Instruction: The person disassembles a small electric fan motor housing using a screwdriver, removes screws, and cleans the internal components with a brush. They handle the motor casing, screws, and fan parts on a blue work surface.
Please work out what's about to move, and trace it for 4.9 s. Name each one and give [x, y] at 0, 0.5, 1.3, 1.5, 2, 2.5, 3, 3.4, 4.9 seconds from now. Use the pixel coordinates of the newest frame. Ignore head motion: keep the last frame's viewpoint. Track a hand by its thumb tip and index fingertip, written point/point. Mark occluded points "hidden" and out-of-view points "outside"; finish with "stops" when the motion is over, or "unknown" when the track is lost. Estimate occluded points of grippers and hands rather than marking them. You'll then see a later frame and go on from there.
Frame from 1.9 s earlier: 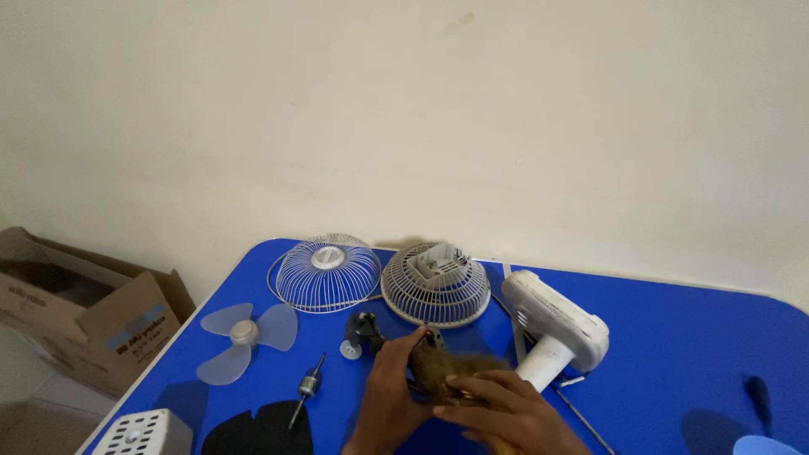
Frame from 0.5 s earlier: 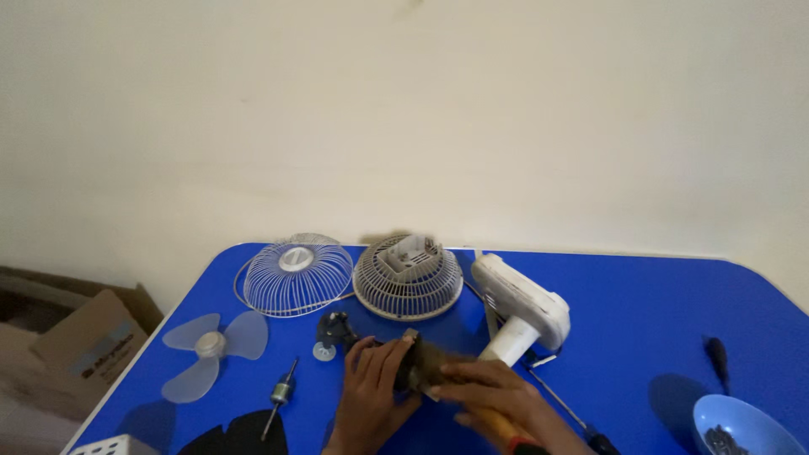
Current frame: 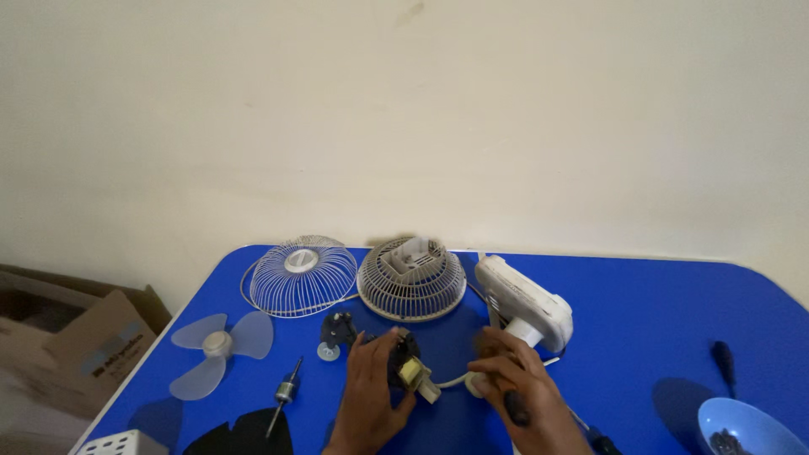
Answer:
wide paintbrush with wooden handle: [502, 373] [503, 362] [418, 341] [415, 349] [413, 350] [425, 340] [463, 344] [471, 346] [576, 390]
fan motor with yellow coil: [410, 369] [406, 373] [404, 379] [403, 383] [392, 375] [394, 367] [409, 359] [415, 354] [428, 364]
left hand: [411, 391]/[393, 332] [426, 392]/[428, 375] [415, 416]/[436, 407] [405, 424]/[425, 409] [374, 389]/[386, 370] [391, 378]/[367, 331] [410, 354]/[401, 335] [404, 345]/[401, 334] [423, 335]/[427, 347]
right hand: [476, 384]/[471, 362] [470, 361]/[463, 355] [405, 369]/[413, 349] [402, 371]/[413, 359] [399, 360]/[411, 356] [404, 350]/[417, 345] [431, 347]/[441, 352] [441, 346]/[446, 350] [592, 356]/[555, 335]

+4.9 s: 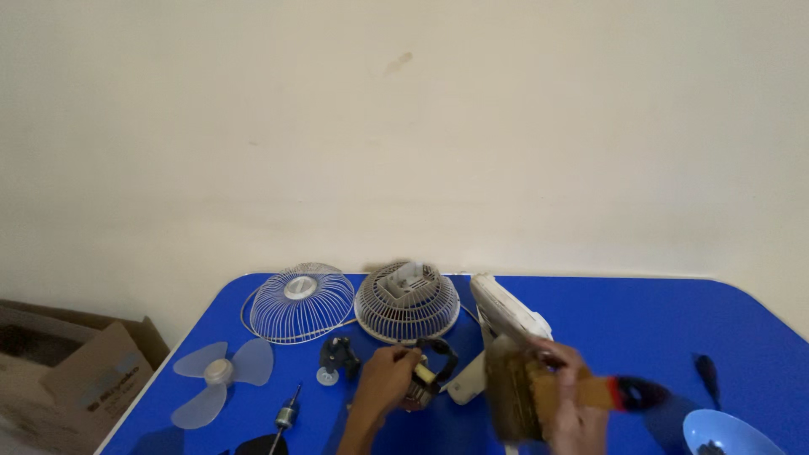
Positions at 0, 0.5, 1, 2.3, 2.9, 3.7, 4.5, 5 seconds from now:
wide paintbrush with wooden handle: [556, 394] [477, 379] [465, 392] [483, 352] [485, 365] [486, 359] [488, 364] [486, 373]
left hand: [417, 350]/[422, 362] [416, 343]/[428, 349] [393, 352]/[415, 355] [422, 343]/[432, 356] [430, 341]/[436, 351] [421, 344]/[435, 358] [425, 362]/[421, 351] [431, 360]/[412, 335]
right hand: [568, 360]/[537, 345] [455, 385]/[470, 345] [457, 401]/[450, 361] [486, 401]/[458, 369] [489, 406]/[468, 393] [490, 398]/[467, 380] [476, 386]/[467, 365] [471, 391]/[465, 359]

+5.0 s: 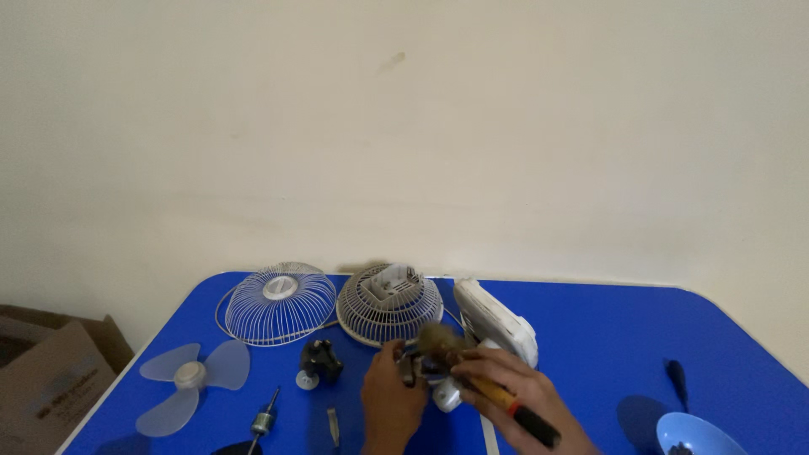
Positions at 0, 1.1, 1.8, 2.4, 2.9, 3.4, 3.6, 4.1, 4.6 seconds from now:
wide paintbrush with wooden handle: [478, 380] [481, 384] [446, 365] [434, 365] [440, 366] [439, 364] [437, 362] [450, 367] [500, 370]
fan motor with yellow coil: [413, 369] [411, 380] [408, 384] [400, 382] [402, 392] [401, 398] [397, 389] [408, 381] [407, 371]
left hand: [421, 367]/[401, 341] [421, 382]/[408, 357] [413, 388]/[398, 369] [416, 395]/[379, 354] [420, 387]/[372, 361] [415, 404]/[389, 392] [405, 405]/[382, 372] [418, 402]/[398, 365] [430, 393]/[403, 352]
right hand: [463, 398]/[457, 366] [462, 399]/[457, 374] [446, 409]/[423, 375] [429, 405]/[415, 371] [425, 396]/[422, 374] [422, 400]/[418, 378] [419, 397]/[417, 370] [435, 391]/[433, 363] [483, 379]/[476, 353]

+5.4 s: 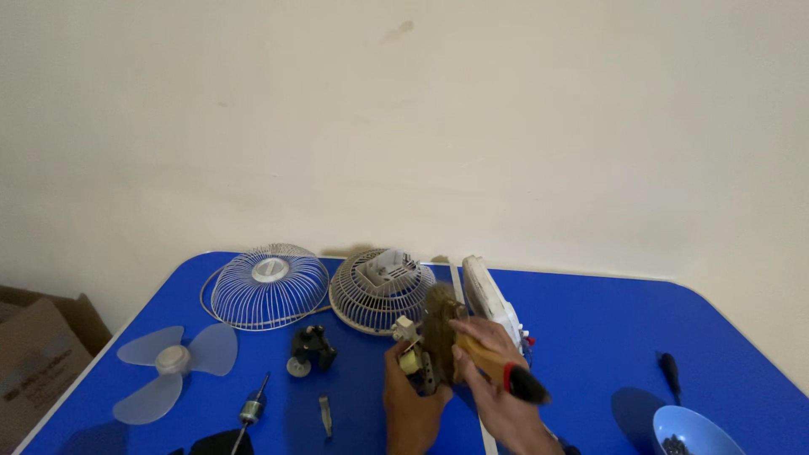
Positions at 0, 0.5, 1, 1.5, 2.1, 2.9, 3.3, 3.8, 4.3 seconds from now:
wide paintbrush with wooden handle: [468, 346] [477, 383] [505, 392] [439, 388] [441, 386] [465, 393] [448, 429] [472, 422] [495, 389]
fan motor with yellow coil: [416, 363] [407, 363] [391, 363] [382, 376] [383, 379] [394, 367] [399, 364] [396, 365] [411, 365]
left hand: [449, 387]/[407, 339] [433, 377]/[395, 342] [367, 361]/[384, 336] [370, 353]/[396, 340] [375, 355]/[398, 341] [383, 352]/[395, 331] [385, 349]/[396, 325] [378, 353]/[394, 330] [404, 359]/[403, 327]
right hand: [459, 353]/[457, 327] [471, 397]/[464, 367] [497, 395]/[498, 360] [438, 414]/[420, 380] [436, 415]/[419, 390] [455, 413]/[448, 385] outside/[446, 443] [477, 441]/[460, 425] [489, 410]/[486, 382]

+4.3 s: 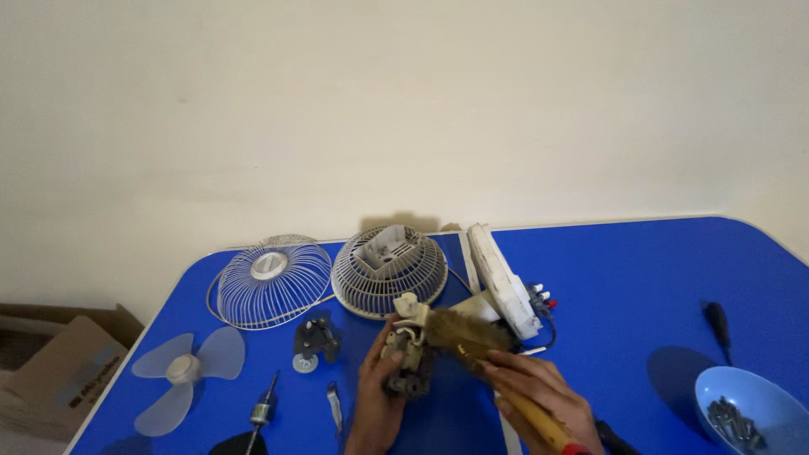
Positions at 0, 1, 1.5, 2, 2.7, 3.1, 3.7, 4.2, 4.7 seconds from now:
wide paintbrush with wooden handle: [499, 377] [620, 358] [603, 334] [604, 332] [609, 330] [600, 337] stops
left hand: [399, 352]/[399, 315] [405, 350]/[399, 317] [403, 345]/[398, 314] [369, 342]/[385, 319] [371, 340]/[386, 321] [369, 342]/[391, 324] [370, 345]/[385, 320] [393, 356]/[387, 321] [400, 360]/[382, 325]
right hand: [497, 398]/[489, 369] [624, 361]/[638, 336] [588, 348]/[589, 313] [595, 366]/[584, 322] [589, 352]/[588, 321] [427, 398]/[429, 351] [412, 401]/[417, 344] [418, 387]/[418, 351] [427, 381]/[423, 354]

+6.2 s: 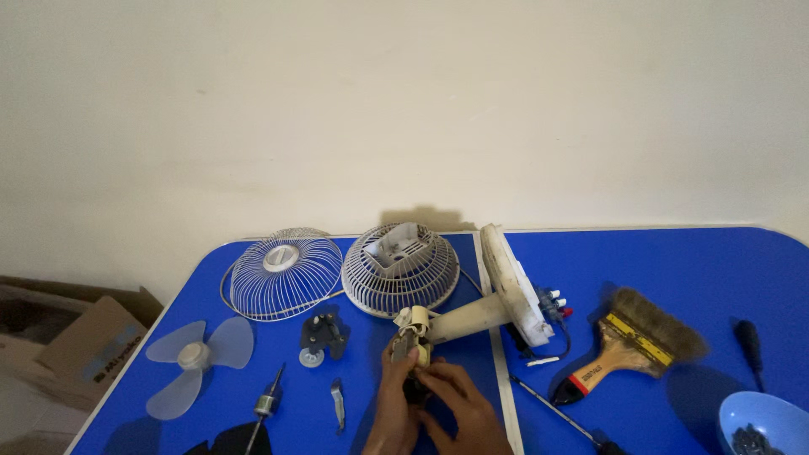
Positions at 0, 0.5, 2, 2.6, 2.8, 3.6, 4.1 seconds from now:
fan motor with yellow coil: [412, 358] [412, 356] [396, 350] [417, 359] [447, 367] [467, 371] [467, 371]
left hand: [409, 352]/[409, 338] [408, 356]/[401, 344] [382, 350]/[374, 337] [448, 371]/[406, 342] [425, 348]/[424, 369] [574, 429]/[562, 424] [716, 449]/[705, 428]
right hand: [423, 418]/[419, 373] [423, 425]/[419, 378] [448, 404]/[449, 383] [548, 399]/[546, 383] [553, 397]/[550, 381] [786, 423]/[788, 411] outside

